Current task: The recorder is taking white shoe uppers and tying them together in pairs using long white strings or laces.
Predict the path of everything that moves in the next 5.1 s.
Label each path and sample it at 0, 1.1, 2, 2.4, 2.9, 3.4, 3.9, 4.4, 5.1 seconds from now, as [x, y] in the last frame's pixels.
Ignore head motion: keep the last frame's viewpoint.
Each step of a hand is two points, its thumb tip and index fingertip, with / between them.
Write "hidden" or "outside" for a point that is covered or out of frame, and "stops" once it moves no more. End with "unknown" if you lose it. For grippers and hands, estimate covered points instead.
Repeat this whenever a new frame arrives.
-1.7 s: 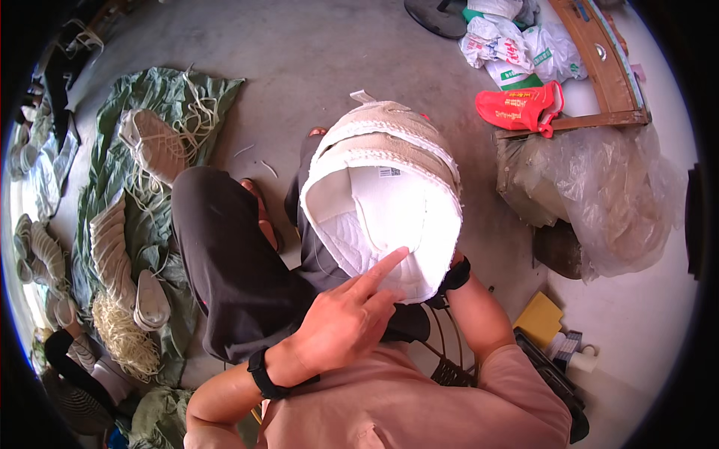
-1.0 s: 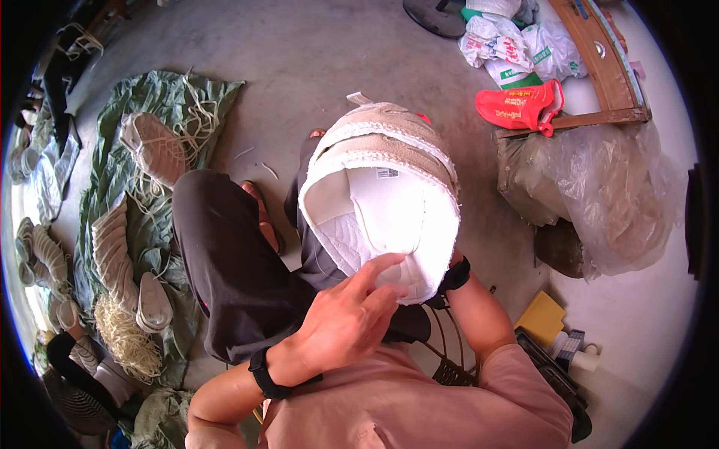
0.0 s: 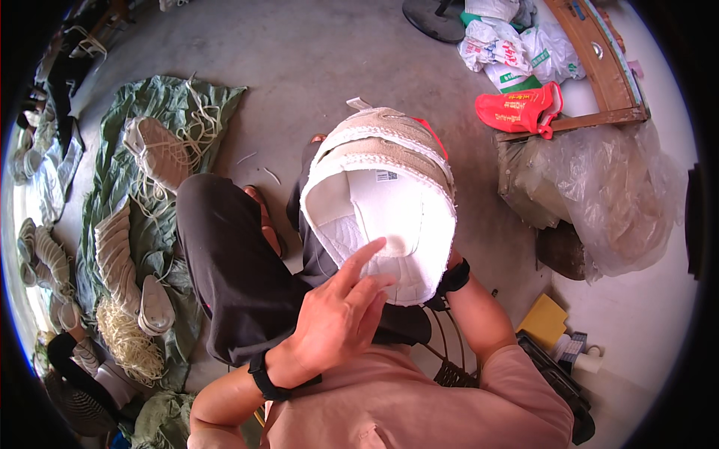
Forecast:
left hand: [379, 298]/[393, 282] [381, 272]/[378, 229] [372, 246]/[355, 184] [383, 252]/[375, 205] [361, 254]/[362, 202] [360, 228]/[359, 198] [359, 235]/[365, 202] [375, 240]/[369, 214] [390, 274]/[387, 245]

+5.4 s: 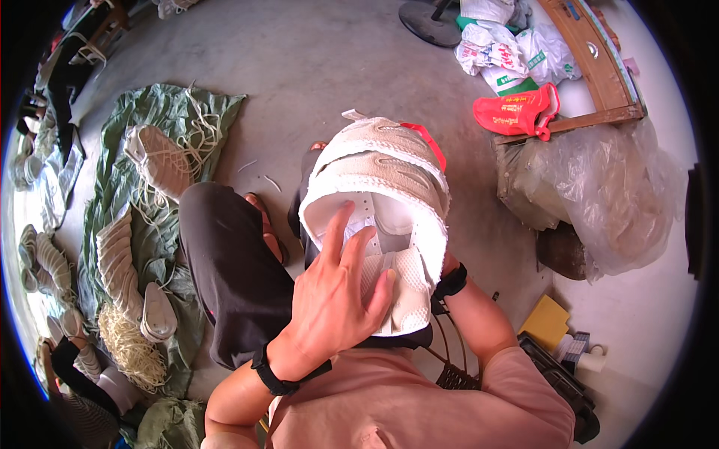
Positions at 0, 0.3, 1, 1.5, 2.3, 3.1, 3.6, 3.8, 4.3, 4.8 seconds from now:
left hand: [387, 274]/[374, 232] [391, 280]/[383, 233] [390, 278]/[385, 229] [391, 280]/[387, 227] [390, 280]/[388, 233] [387, 281]/[393, 239] [386, 291]/[408, 248] [389, 289]/[413, 248] [384, 288]/[407, 251] [384, 289]/[401, 252]
right hand: [422, 215]/[384, 203] [420, 223]/[384, 203] [422, 215]/[384, 201] [424, 224]/[385, 202] [423, 223]/[384, 202] [414, 229]/[379, 212] [433, 223]/[396, 212] [430, 224]/[395, 210] [416, 218]/[388, 201] [405, 221]/[400, 193]

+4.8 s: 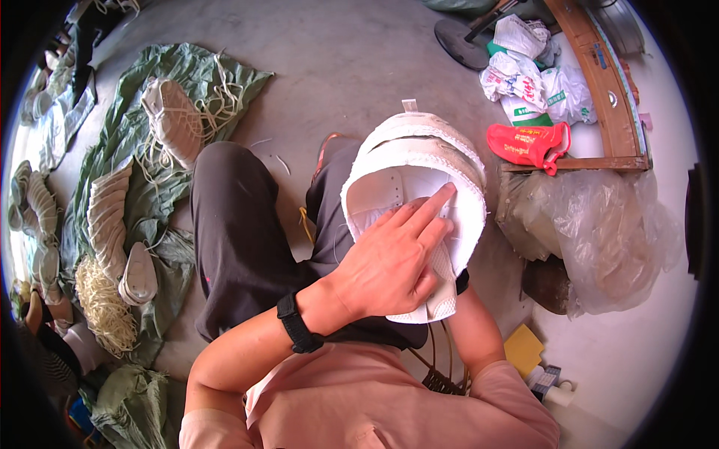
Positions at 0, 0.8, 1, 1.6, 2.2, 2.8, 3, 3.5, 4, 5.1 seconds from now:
white and beige shoe upper: [413, 205] [421, 211] [419, 213] [423, 220] [424, 215] [428, 212] [431, 213] [431, 214] [431, 214] [417, 206]
white and beige shoe upper: [420, 127] [423, 127] [422, 127] [428, 129] [434, 128] [441, 130] [447, 130] [448, 130] [453, 132] [442, 127]
left hand: [425, 263]/[449, 227] [427, 250]/[451, 200] [431, 253]/[453, 199] [432, 253]/[447, 206] [442, 238]/[447, 189] [450, 236]/[462, 193] [455, 227]/[459, 182] [455, 229]/[462, 193] [457, 223]/[457, 186] [482, 264]/[472, 238]
right hand: [433, 212]/[430, 186] [453, 205]/[424, 185] [458, 206]/[424, 185] [461, 207]/[428, 186] [460, 212]/[429, 193] [465, 219]/[429, 196] [473, 219]/[432, 195] [471, 219]/[432, 194] [477, 221]/[434, 193] [474, 222]/[423, 202]

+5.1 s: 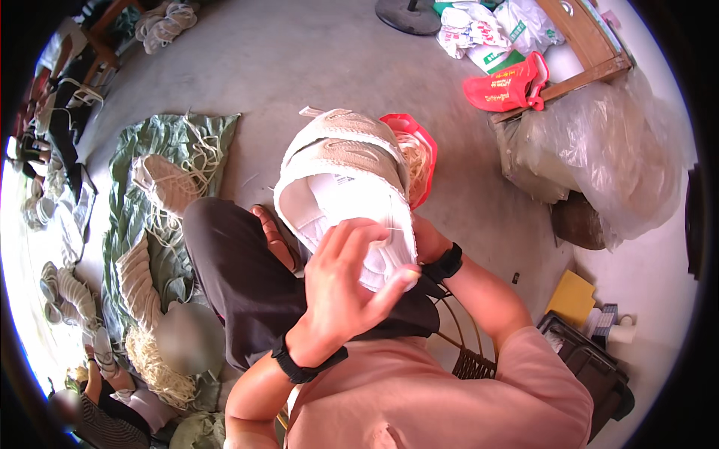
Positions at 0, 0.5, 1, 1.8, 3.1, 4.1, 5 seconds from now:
white and beige shoe upper: [346, 211] [332, 204] [168, 234] [163, 210] [323, 199] [285, 173] [285, 173]
white and beige shoe upper: [344, 128] [367, 141] [353, 177] [410, 153] [478, 167] [380, 180] [368, 190]
left hand: [401, 257]/[385, 233] [369, 278]/[369, 261] [162, 294]/[137, 280] [137, 261]/[135, 237] [297, 225]/[302, 241] [342, 245]/[352, 220] [368, 227]/[375, 191]
right hand: [404, 209]/[360, 202] [409, 206]/[361, 192] [412, 203]/[352, 186] [475, 198]/[405, 161] [545, 232]/[456, 174] [463, 228]/[384, 197] [429, 259]/[388, 206]

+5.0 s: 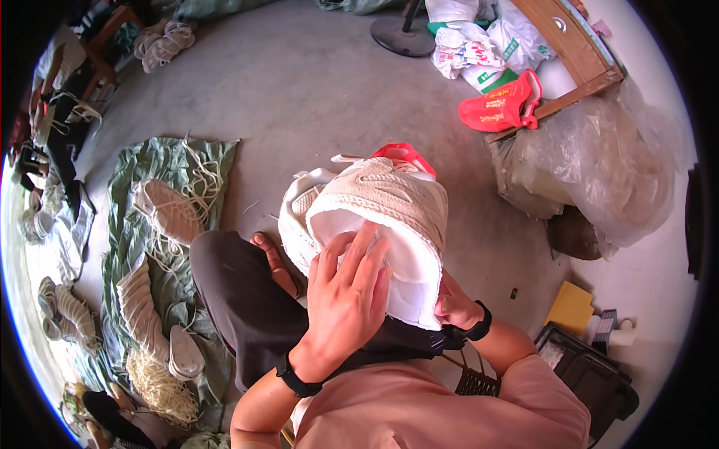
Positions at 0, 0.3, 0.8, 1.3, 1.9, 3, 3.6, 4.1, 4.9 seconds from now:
white and beige shoe upper: [382, 238] [382, 239] [382, 239] [382, 238] [380, 239] [371, 245] [366, 246] stops
left hand: [383, 272]/[390, 241] [389, 274]/[394, 244] [386, 271]/[386, 238] [382, 268]/[380, 232] [385, 273]/[384, 241] [356, 235]/[346, 235] [342, 238]/[338, 239] [260, 252]/[276, 258] [285, 262]/[297, 257]
right hand: [440, 301]/[399, 249] [440, 301]/[398, 253] [438, 300]/[399, 252] [438, 295]/[402, 243] [434, 299]/[398, 251] [419, 308]/[375, 256] [418, 306]/[372, 253] [417, 308]/[368, 255] [417, 308]/[367, 257]

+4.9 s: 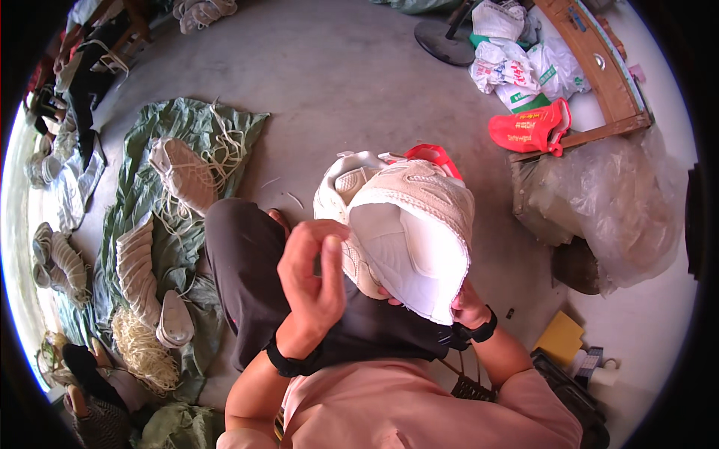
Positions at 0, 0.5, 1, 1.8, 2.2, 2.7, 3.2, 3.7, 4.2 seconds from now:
left hand: [335, 234]/[345, 231] [406, 254]/[409, 235] [406, 254]/[402, 236] [397, 259]/[398, 242] [377, 251]/[384, 239] [396, 235]/[395, 220] [393, 231]/[391, 227] [308, 216]/[320, 220] [289, 208]/[299, 208]

